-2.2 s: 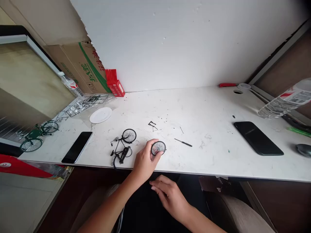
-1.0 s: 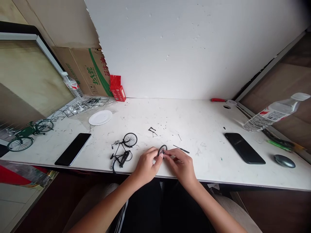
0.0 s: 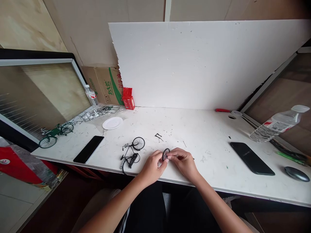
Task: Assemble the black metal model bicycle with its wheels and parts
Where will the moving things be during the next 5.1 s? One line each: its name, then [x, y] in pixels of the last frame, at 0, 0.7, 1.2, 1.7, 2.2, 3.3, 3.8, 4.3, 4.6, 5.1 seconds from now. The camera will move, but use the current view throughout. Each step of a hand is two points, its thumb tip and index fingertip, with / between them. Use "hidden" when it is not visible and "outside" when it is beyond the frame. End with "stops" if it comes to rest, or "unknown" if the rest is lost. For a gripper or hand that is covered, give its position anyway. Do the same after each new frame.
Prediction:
small black spoked wheel: [166, 155] [168, 157] [170, 159] [170, 154] [171, 153] stops
black model bicycle frame with front wheel: [132, 155] [132, 155] [132, 155] [133, 147] [132, 149] [152, 141] [157, 146] [159, 147] [158, 147] [156, 146]
left hand: [168, 158]/[167, 162] [167, 162]/[170, 163] [166, 163]/[169, 159] [142, 150]/[139, 150] [140, 155]/[133, 157] [153, 148]/[153, 143] [161, 156]/[159, 150] [162, 159]/[162, 153] [162, 158]/[163, 151] [161, 156]/[158, 148]
right hand: [169, 154]/[167, 156] [173, 157]/[171, 150] [173, 159]/[167, 157] [170, 156]/[169, 153] [170, 155]/[170, 153] [171, 153]/[173, 147] [166, 163]/[163, 154] [167, 163]/[161, 157] [166, 163]/[162, 160] [167, 161]/[165, 159]

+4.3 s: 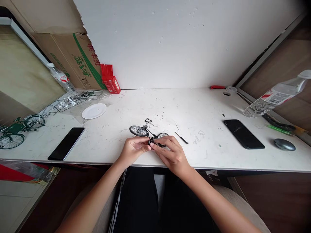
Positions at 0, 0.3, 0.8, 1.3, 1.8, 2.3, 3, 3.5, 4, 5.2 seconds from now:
black model bicycle frame with front wheel: [148, 134] [147, 133] [145, 133] [145, 132] [144, 132] [141, 131] [143, 131] [142, 130] [145, 133] [144, 136]
left hand: [152, 147]/[152, 139] [152, 145]/[152, 138] [150, 144]/[147, 135] [150, 141]/[149, 135] [148, 140]/[148, 133] [147, 137]/[145, 131] [148, 138]/[146, 132] [147, 137]/[146, 131] [150, 139]/[150, 135] [152, 139]/[149, 139]
right hand: [157, 150]/[149, 145] [156, 151]/[151, 148] [158, 149]/[154, 147] [157, 150]/[151, 148] [162, 143]/[159, 139] [167, 136]/[166, 136] [164, 139]/[165, 131] [171, 139]/[164, 137] [166, 144]/[159, 144] [165, 144]/[160, 144]

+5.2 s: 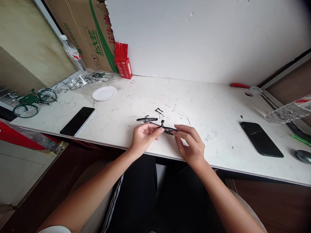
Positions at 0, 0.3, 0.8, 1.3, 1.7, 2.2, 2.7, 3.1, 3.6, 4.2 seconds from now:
small black spoked wheel: [170, 131] [171, 130] [173, 131] [174, 132] [173, 131] [172, 127] [177, 130] [175, 130] [174, 129] [174, 131]
black model bicycle frame with front wheel: [156, 125] [156, 126] [158, 129] stops
left hand: [164, 129]/[160, 129] [165, 130]/[160, 130] [167, 134]/[164, 133] [169, 137]/[165, 135] [168, 136]/[164, 134] [167, 135]/[164, 134] [170, 136]/[166, 134] [168, 134]/[165, 132] stops

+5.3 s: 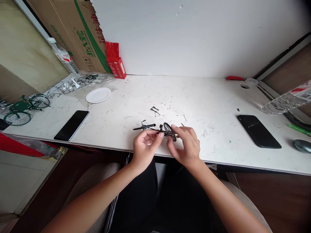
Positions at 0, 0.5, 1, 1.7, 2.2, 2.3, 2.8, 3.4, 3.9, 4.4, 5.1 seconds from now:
small black spoked wheel: [170, 131] [168, 134] [165, 135] [165, 135] [168, 133] [168, 133] [168, 132] [167, 133] [165, 133] [166, 132] [163, 131]
black model bicycle frame with front wheel: [155, 129] [153, 128] [152, 127] [152, 127] [152, 127] [152, 127] [152, 124] [152, 124] [153, 122] [154, 122] [150, 126]
left hand: [163, 134]/[160, 134] [162, 133]/[158, 134] [161, 132]/[157, 133] [161, 131]/[157, 133] [160, 130]/[157, 132] [160, 130]/[157, 132] [158, 129]/[157, 129] [156, 128]/[155, 127] [156, 127]/[157, 126] [163, 134]/[157, 124] [162, 135]/[155, 127]
right hand: [171, 136]/[173, 127] [170, 138]/[167, 131] [169, 139]/[166, 134] [167, 140]/[164, 133] [168, 137]/[167, 131] [168, 137]/[167, 131] [170, 134]/[167, 130] [168, 136]/[167, 132] [168, 138]/[164, 133] [164, 140]/[165, 129] [167, 138]/[166, 137]

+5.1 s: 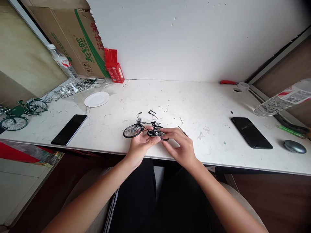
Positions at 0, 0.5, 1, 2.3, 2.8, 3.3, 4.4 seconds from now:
small black spoked wheel: [159, 133] [162, 131] [164, 131] [170, 127] [161, 133] stops
black model bicycle frame with front wheel: [146, 129] [146, 127] [148, 128] [167, 112] [164, 119] stops
left hand: [158, 138]/[152, 129] [155, 133]/[152, 125] [156, 134]/[155, 127] [164, 141]/[159, 128] [159, 134]/[163, 130] [161, 136]/[164, 131] [163, 138]/[165, 133]
right hand: [164, 140]/[162, 140] [167, 138]/[164, 139] [172, 136]/[167, 138] [174, 127]/[170, 127] [162, 135]/[165, 137] [166, 130]/[171, 133] [167, 131]/[170, 132]

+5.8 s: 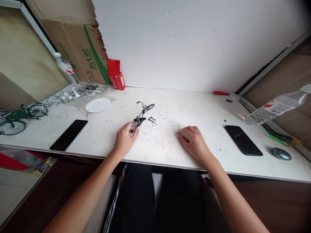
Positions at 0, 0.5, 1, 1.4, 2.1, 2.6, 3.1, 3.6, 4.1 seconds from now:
small black spoked wheel: [134, 127] [135, 123] [149, 104] [151, 106] [162, 111] stops
black model bicycle frame with front wheel: [141, 116] [141, 112] [154, 96] [157, 98] [168, 103] [167, 105] stops
left hand: [139, 128]/[138, 126] [139, 124]/[138, 124] [151, 104]/[151, 104] [155, 106]/[154, 105] [164, 112]/[164, 113] [163, 114]/[165, 111] [163, 116]/[165, 115] [164, 111]/[164, 115] [162, 107]/[162, 113]
right hand: [179, 135]/[176, 134] [162, 127]/[159, 128] [162, 122]/[163, 126] [168, 113]/[167, 115] [166, 112]/[166, 118] [166, 112]/[166, 118] [166, 114]/[166, 118] [164, 113]/[165, 117] [163, 117]/[163, 112]

